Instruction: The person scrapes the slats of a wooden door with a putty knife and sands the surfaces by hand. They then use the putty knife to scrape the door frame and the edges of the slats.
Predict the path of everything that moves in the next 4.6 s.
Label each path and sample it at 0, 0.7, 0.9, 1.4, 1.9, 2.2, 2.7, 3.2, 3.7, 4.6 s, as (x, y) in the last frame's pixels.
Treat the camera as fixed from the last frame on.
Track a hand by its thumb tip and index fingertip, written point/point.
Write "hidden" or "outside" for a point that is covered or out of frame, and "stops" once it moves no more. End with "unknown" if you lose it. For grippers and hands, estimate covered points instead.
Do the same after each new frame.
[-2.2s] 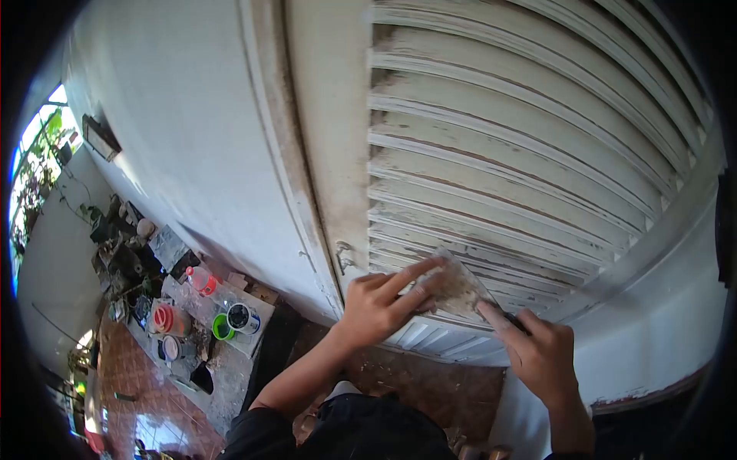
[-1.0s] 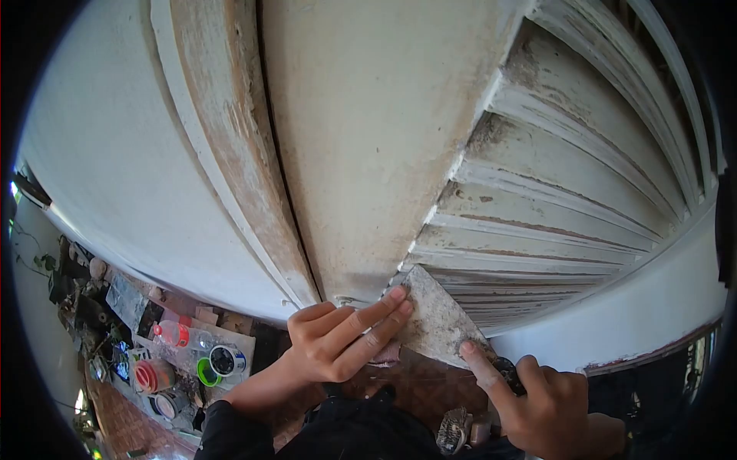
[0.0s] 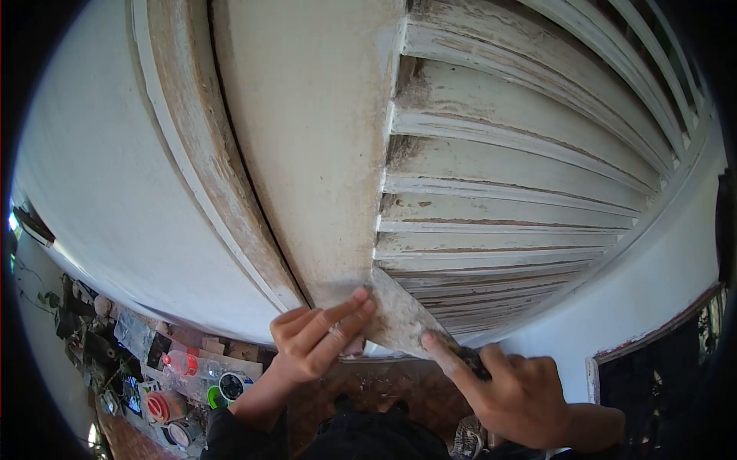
metal putty knife with black handle: (413, 327) (430, 317) (427, 315) (420, 316) (424, 308) (422, 308) (418, 354) (412, 339) (427, 311) (406, 331)
small folded piece of sandpaper: (351, 346) (372, 346) (371, 346) (368, 341) (375, 333) (374, 329) (354, 386) (319, 400) (304, 406) (325, 412)
left hand: (368, 330)/(366, 303) (382, 332)/(377, 303) (380, 329)/(377, 301) (369, 322)/(371, 300) (375, 320)/(377, 296) (376, 318)/(376, 292) (369, 368)/(367, 347) (342, 371)/(338, 365) (317, 379)/(317, 378) (340, 396)/(337, 397)
right hand: (473, 378)/(431, 339) (495, 354)/(452, 327) (494, 353)/(451, 327) (477, 354)/(446, 329) (478, 352)/(446, 323) (483, 348)/(445, 321) (484, 372)/(445, 354) (462, 364)/(436, 337) (456, 362)/(435, 337) (443, 366)/(427, 346)

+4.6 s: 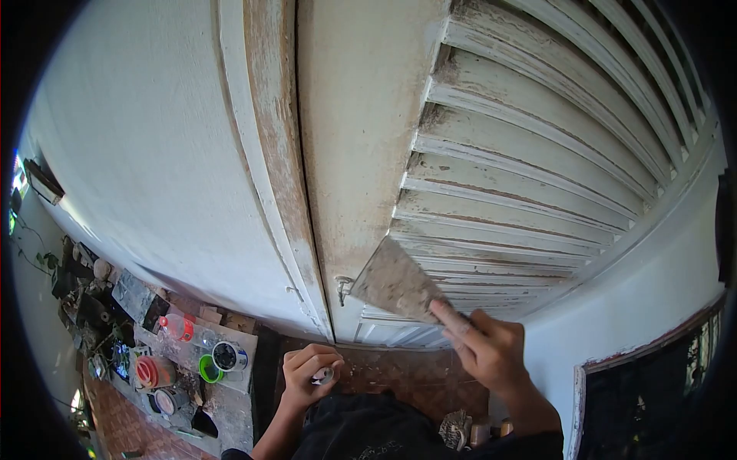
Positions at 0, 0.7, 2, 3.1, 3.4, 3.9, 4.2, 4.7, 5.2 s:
metal putty knife with black handle: (415, 292) (427, 281) (380, 361) (408, 376) (418, 373) (426, 378) (415, 368) (423, 341) (390, 355)
small folded piece of sandpaper: (324, 375) (327, 369) hidden (433, 385) (438, 382) (443, 388) (416, 391) (428, 380) (525, 328)
left hand: (341, 361)/(337, 360) (343, 358)/(340, 355) (379, 357)/(388, 337) (411, 371)/(425, 361) (423, 369)/(439, 361) (430, 376)/(445, 374) (411, 369)/(429, 361) (408, 348)/(428, 335) (386, 354)/(399, 352)
right hand: (445, 332)/(434, 306) (483, 325)/(450, 291) (413, 382)/(420, 371) (451, 405)/(440, 395) (457, 403)/(448, 388) (459, 406)/(449, 392) (426, 409)/(417, 396) (428, 402)/(426, 387) (524, 349)/(528, 330)

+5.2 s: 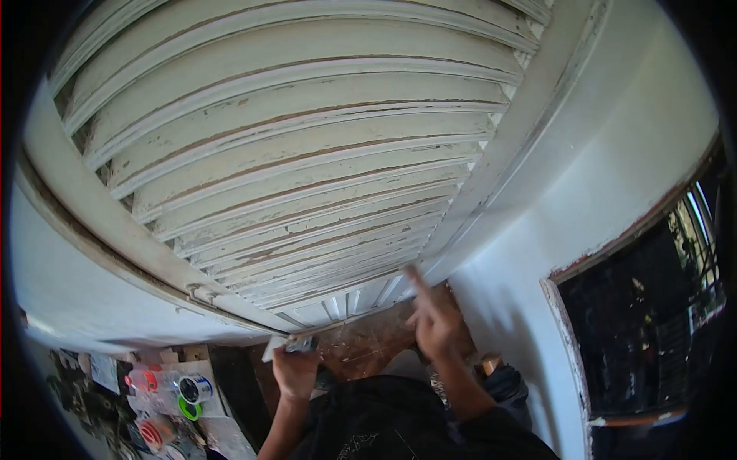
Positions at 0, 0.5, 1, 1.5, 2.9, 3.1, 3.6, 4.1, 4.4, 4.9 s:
metal putty knife with black handle: (284, 344) (334, 320) (328, 317) (331, 326) (371, 338) (375, 337) (362, 338) (353, 338) (351, 334) (363, 323)
small folded piece of sandpaper: (411, 276) (461, 175) (450, 174) (451, 169) (445, 167) (451, 175) (445, 167) (450, 174) (450, 175) (443, 175)
left hand: (280, 344)/(293, 338) (342, 329)/(360, 331) (340, 324)/(356, 330) (343, 334)/(360, 338) (379, 346)/(393, 355) (385, 343)/(398, 352) (375, 346)/(390, 352) (366, 343)/(381, 349) (365, 341)/(380, 346) (373, 333)/(387, 340)
right hand: (422, 301)/(414, 278) (472, 198)/(460, 182) (463, 188)/(449, 168) (455, 184)/(442, 167) (454, 185)/(443, 167) (456, 191)/(447, 178) (450, 182)/(438, 162) (452, 185)/(444, 169) (454, 187)/(446, 170) (447, 187)/(439, 168)

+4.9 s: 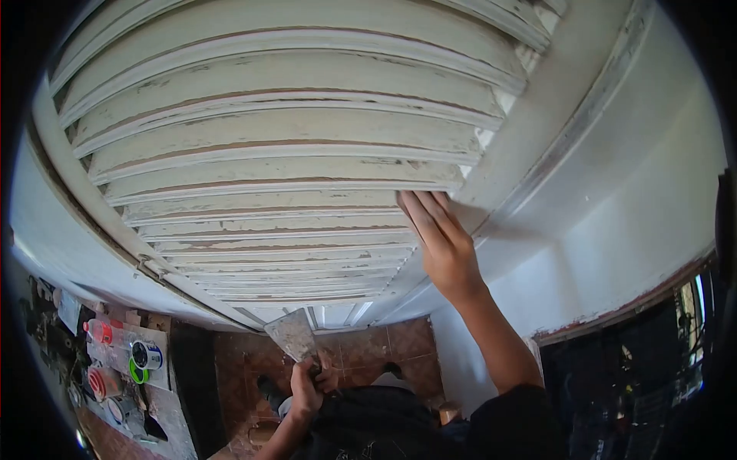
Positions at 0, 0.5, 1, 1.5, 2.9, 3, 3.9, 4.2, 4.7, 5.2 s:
metal putty knife with black handle: (299, 344) (290, 341) (292, 336) (291, 333) (264, 355) (253, 355) (232, 367) (220, 365) (209, 364) (233, 345)
small folded piece of sandpaper: (411, 201) (416, 198) (414, 203) (406, 195) (417, 199) (411, 198) (130, 222) (176, 202) (407, 192) (211, 195)
left hand: (307, 357)/(322, 369) (301, 354)/(316, 365) (300, 349)/(317, 361) (298, 348)/(313, 359) (271, 366)/(291, 374) (262, 365)/(281, 373) (240, 376)/(256, 380) (226, 374)/(240, 377) (215, 369)/(229, 371) (238, 353)/(251, 360)
right hand: (415, 216)/(405, 191) (415, 212)/(410, 187) (422, 220)/(413, 192) (418, 224)/(409, 194) (419, 228)/(410, 196) (412, 229)/(397, 197) (160, 234)/(132, 227) (202, 226)/(172, 207) (388, 204)/(417, 179) (225, 239)/(220, 197)

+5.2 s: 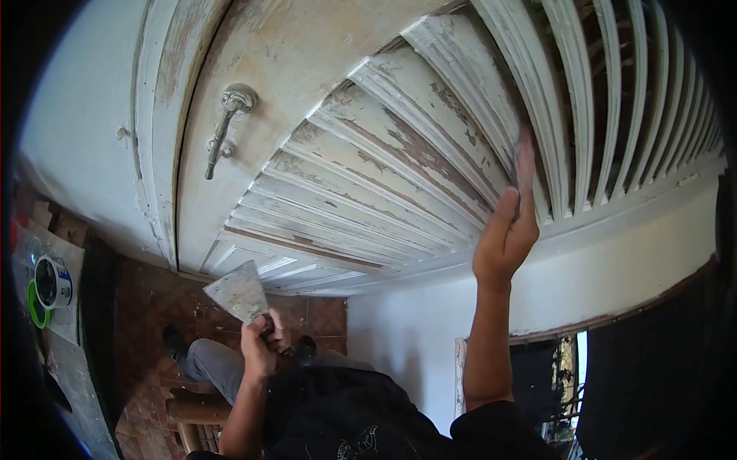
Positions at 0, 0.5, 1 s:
metal putty knife with black handle: (249, 304) (244, 317) (229, 327)
small folded piece of sandpaper: (523, 140) (536, 193) (543, 209)
left hand: (259, 317)/(277, 328) (251, 327)/(270, 337) (240, 337)/(258, 346)
right hand: (516, 188)/(528, 150) (524, 218)/(533, 191) (535, 218)/(545, 198)

